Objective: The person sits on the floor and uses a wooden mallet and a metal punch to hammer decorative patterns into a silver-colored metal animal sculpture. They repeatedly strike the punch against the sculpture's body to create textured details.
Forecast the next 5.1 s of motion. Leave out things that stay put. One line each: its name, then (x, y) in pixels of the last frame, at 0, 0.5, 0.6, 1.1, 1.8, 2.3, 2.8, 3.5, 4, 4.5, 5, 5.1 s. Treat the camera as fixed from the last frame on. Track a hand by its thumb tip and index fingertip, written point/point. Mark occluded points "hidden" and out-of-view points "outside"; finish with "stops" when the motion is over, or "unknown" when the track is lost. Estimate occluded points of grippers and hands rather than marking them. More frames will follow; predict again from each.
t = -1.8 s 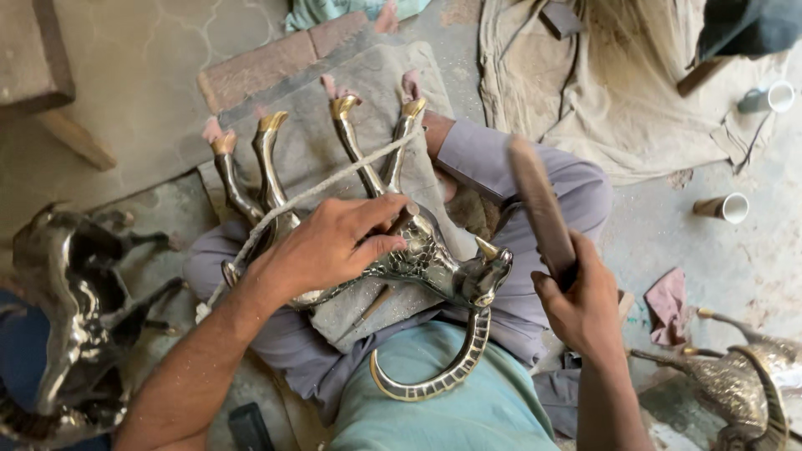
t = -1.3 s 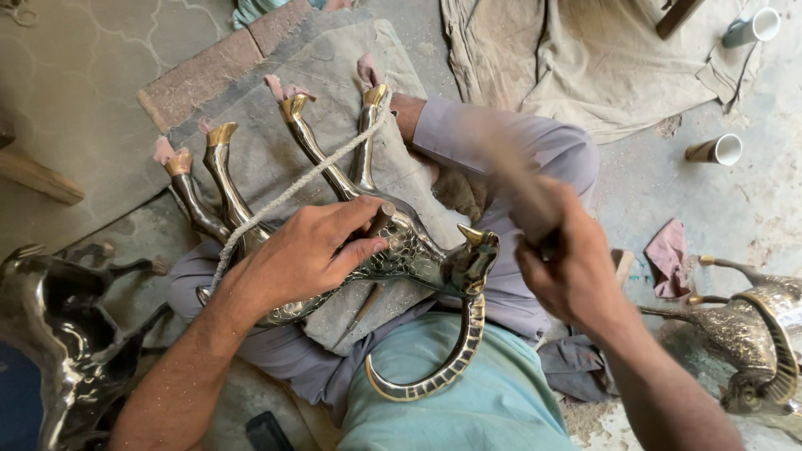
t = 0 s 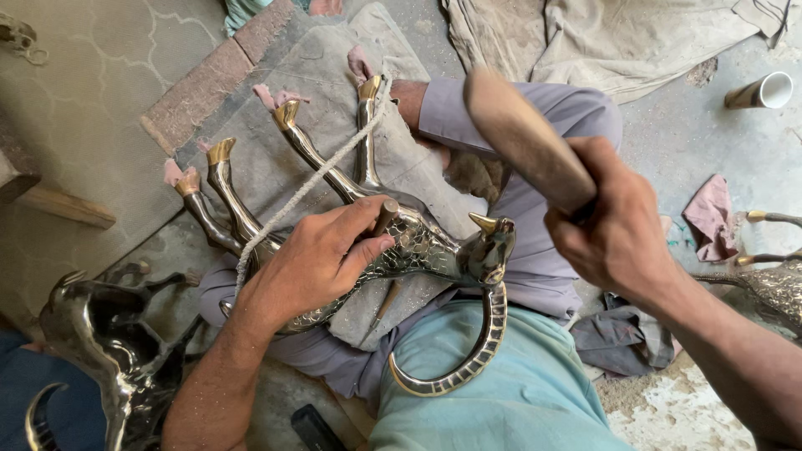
wooden mallet stick: (549, 160) (527, 206) (516, 230) (523, 210) (525, 226) (519, 238) (568, 224) (631, 221) (597, 200) (568, 157) (398, 52) (335, 46)
metal punch: (385, 217) (395, 226) (398, 229) (396, 232) (401, 228) (399, 234) (405, 239) (294, 251) (249, 336) (299, 243) (326, 201) (327, 198)
left hand: (387, 244)/(384, 203) (393, 252)/(391, 218) (398, 253)/(396, 218) (399, 258)/(399, 221) (402, 255)/(405, 208) (401, 257)/(398, 226) (402, 265)/(405, 233) (323, 257)/(310, 240) (282, 330)/(253, 318) (333, 247)/(302, 231) (356, 203)/(331, 207) (357, 200)/(331, 202)
right hand: (563, 209)/(550, 166) (559, 240)/(551, 194) (551, 248)/(549, 204) (549, 242)/(548, 192) (545, 254)/(545, 212) (549, 262)/(546, 220) (561, 269)/(571, 224) (583, 268)/(608, 242) (566, 221)/(584, 213) (553, 206)/(568, 168) (451, 54)/(409, 2) (411, 53)/(360, 1)

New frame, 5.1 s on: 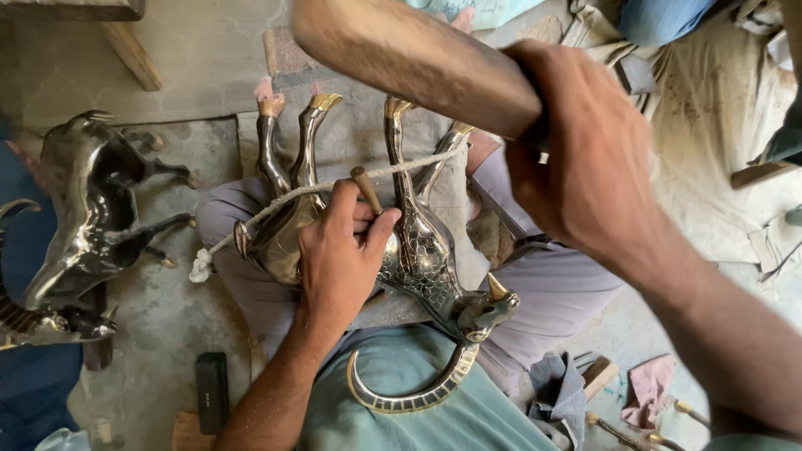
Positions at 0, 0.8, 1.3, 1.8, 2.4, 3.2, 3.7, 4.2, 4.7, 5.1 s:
wooden mallet stick: (470, 83) (539, 175) (531, 90) (494, 103) (490, 120) (584, 152) (539, 116) (519, 140) (551, 177) (569, 210)
metal punch: (370, 194) (392, 193) (378, 192) (378, 193) (385, 193) (414, 209) (395, 199) (398, 201) (402, 211) (320, 236)
left hand: (394, 211)/(371, 200) (404, 211)/(392, 187) (397, 216)/(372, 199) (396, 216)/(375, 199) (397, 220)/(379, 195) (416, 236)/(414, 203) (409, 219)/(389, 208) (410, 225)/(394, 205) (414, 228)/(398, 206) (353, 242)/(337, 223)
right hand: (528, 127)/(517, 63) (571, 184)/(549, 150) (506, 147)/(508, 86) (548, 132)/(517, 102) (531, 149)/(522, 111) (567, 200)/(579, 165) (538, 168)/(537, 123) (565, 179)/(544, 138) (567, 181)/(549, 140) (614, 244)/(607, 195)

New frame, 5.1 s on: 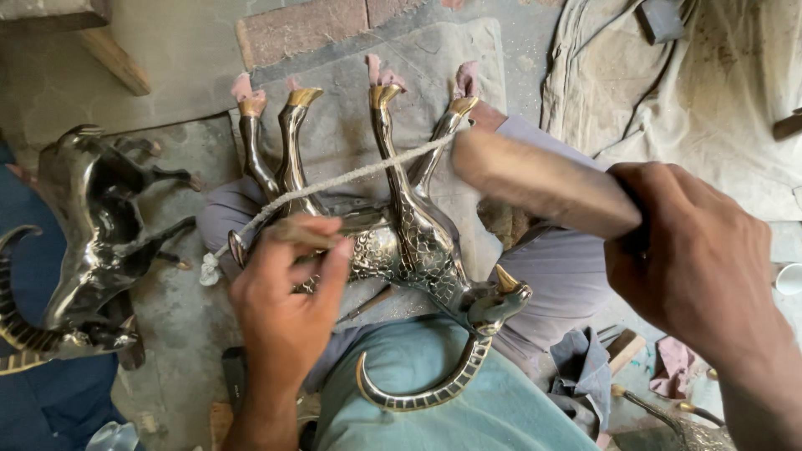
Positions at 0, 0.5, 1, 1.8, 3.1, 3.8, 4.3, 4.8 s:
wooden mallet stick: (576, 195) (567, 189) (492, 95) (483, 88) (444, 129) (451, 115) (462, 126) (467, 121)
metal punch: (307, 237) (330, 199) (337, 190) (336, 226) (352, 219) (353, 221) (356, 225) (362, 225)
left hand: (343, 242)/(324, 222) (358, 212)/(330, 175) (365, 199)/(343, 194) (368, 225)/(346, 216) (378, 224)/(358, 214) (380, 227)/(361, 213) (381, 229)/(361, 217) (386, 231)/(367, 218)
right hand: (626, 232)/(619, 179) (604, 218)/(590, 159) (511, 100)/(484, 73) (485, 178)/(475, 127) (515, 134)/(486, 118) (517, 136)/(469, 109) (529, 136)/(481, 102) (521, 128)/(490, 108)

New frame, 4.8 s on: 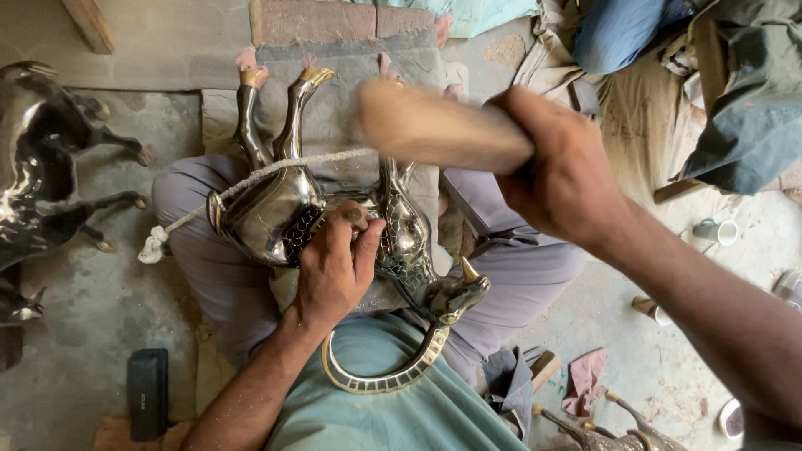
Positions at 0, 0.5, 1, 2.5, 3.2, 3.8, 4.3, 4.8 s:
wooden mallet stick: (466, 134) (495, 142) (497, 170) (547, 278) (505, 234) (511, 226) (491, 223) (481, 214)
metal punch: (357, 220) (353, 224) hidden (355, 235) (349, 242) (345, 249) (357, 248) (361, 245)
left hand: (379, 228)/(363, 214) (376, 229)/(360, 219) (376, 234)/(361, 211) (382, 241)/(357, 218) (384, 248)/(368, 233) (368, 253)/(345, 226) (381, 252)/(359, 233) (378, 251)/(358, 234)
right hand: (506, 145)/(488, 124) (514, 176)/(491, 148) (509, 173)/(497, 146) (514, 304)/(533, 281) (516, 232)/(502, 197) (551, 246)/(543, 199) (526, 246)/(523, 202) (533, 215)/(510, 199)

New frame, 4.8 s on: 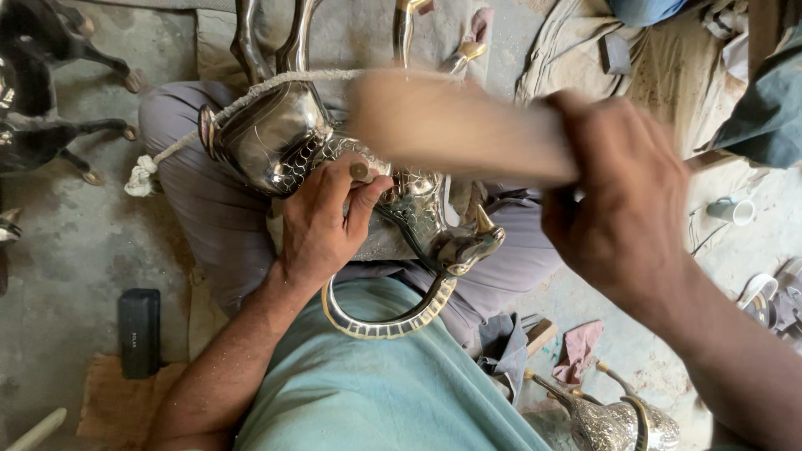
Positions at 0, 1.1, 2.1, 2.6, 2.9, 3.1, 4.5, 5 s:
wooden mallet stick: (501, 138) (547, 193) (590, 113) (563, 160) (566, 176) (532, 230) (528, 213) (537, 139)
metal punch: (361, 173) hidden (366, 165) (266, 179) (193, 189) (153, 157) (258, 173) (316, 152)
left hand: (379, 181)/(359, 161) (372, 188)/(351, 159) (389, 177)/(367, 155) (387, 179)/(367, 155) (233, 186)/(204, 173) (180, 156)/(147, 123) (296, 179)/(268, 153) (343, 162)/(316, 141)
right hand: (558, 143)/(538, 117) (569, 186)/(558, 145) (551, 170)/(573, 119) (564, 140)/(559, 120) (524, 217)/(534, 195) (506, 239)/(508, 221) (487, 249)/(515, 224) (525, 180)/(574, 117)

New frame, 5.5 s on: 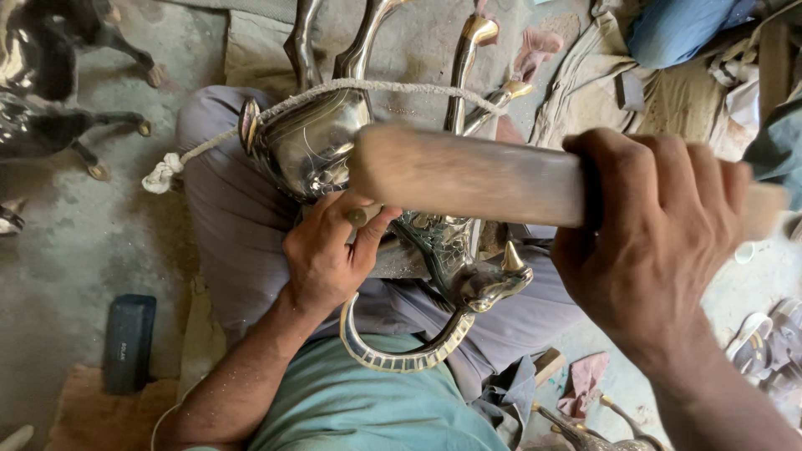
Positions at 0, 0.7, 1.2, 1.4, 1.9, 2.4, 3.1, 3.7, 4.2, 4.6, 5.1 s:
wooden mallet stick: (551, 188) (509, 225) (547, 226) (521, 241) (587, 239) (579, 158) (582, 112) (580, 183) (577, 229) (490, 208) (517, 212)
metal punch: (363, 215) hidden hidden hidden hidden (384, 167) (401, 179) (406, 187) (355, 204) hidden hidden
left hand: (392, 210)/(372, 194) (390, 215)/(376, 194) (389, 234)/(376, 198) (390, 228)/(389, 210) (376, 214)/(369, 199) (411, 184)/(386, 166) (418, 196)/(402, 175) (420, 203)/(411, 171) (385, 212)/(367, 195) (380, 230)/(377, 202) (379, 220)/(370, 200)
right hand: (588, 160)/(594, 132) (572, 208)/(578, 156) (543, 188)/(592, 156) (530, 224)/(582, 180) (573, 207)/(577, 186) (632, 193)/(654, 149) (612, 165)/(608, 134) (604, 184)/(607, 163) (610, 224)/(615, 186) (573, 177)/(594, 154) (547, 189)/(578, 172)

